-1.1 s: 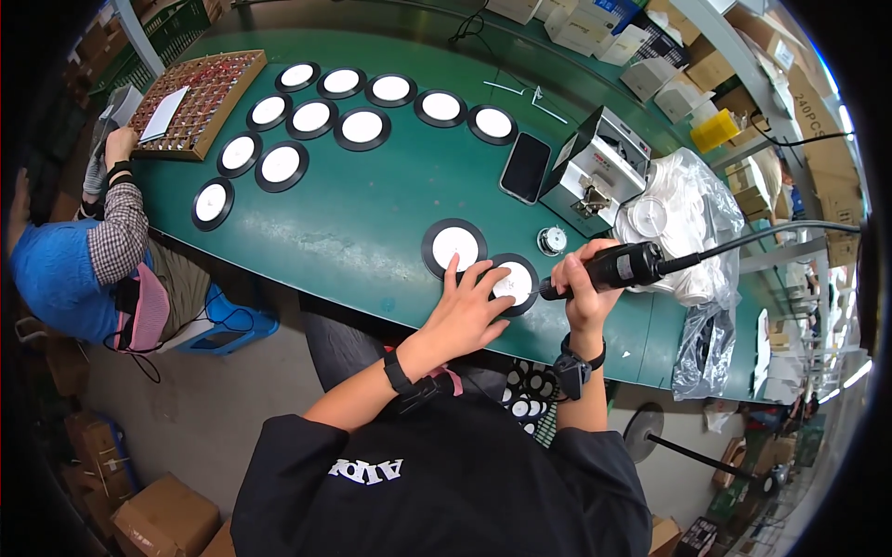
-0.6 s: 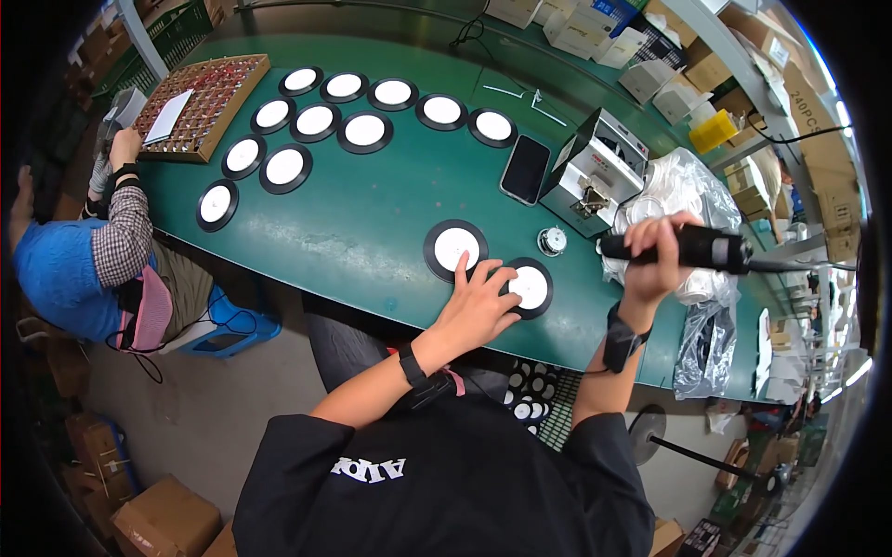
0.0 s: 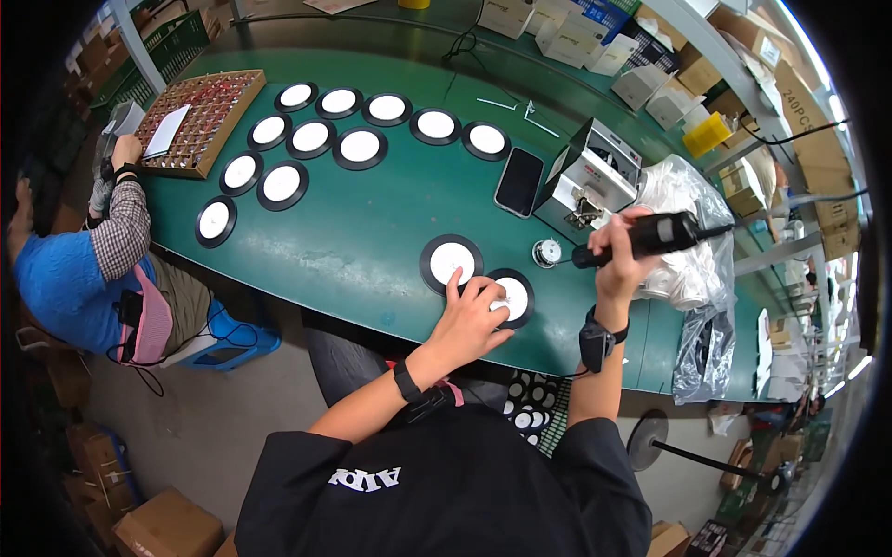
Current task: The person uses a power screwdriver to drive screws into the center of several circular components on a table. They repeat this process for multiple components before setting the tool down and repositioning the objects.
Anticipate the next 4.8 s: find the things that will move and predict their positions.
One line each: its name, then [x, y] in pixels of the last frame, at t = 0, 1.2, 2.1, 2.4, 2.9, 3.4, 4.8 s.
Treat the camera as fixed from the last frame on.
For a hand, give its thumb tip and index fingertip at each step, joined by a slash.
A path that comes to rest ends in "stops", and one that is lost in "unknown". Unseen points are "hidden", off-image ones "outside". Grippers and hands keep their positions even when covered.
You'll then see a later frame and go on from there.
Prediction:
black power screwdriver: [641, 238] [667, 215] [598, 280] [608, 285] [671, 190] [660, 243] [596, 265]
right hand: [614, 208]/[623, 208] [640, 191]/[650, 179] [557, 271]/[575, 263] [567, 271]/[585, 264] [646, 166]/[657, 164] [635, 217]/[650, 210] [558, 248]/[578, 235]

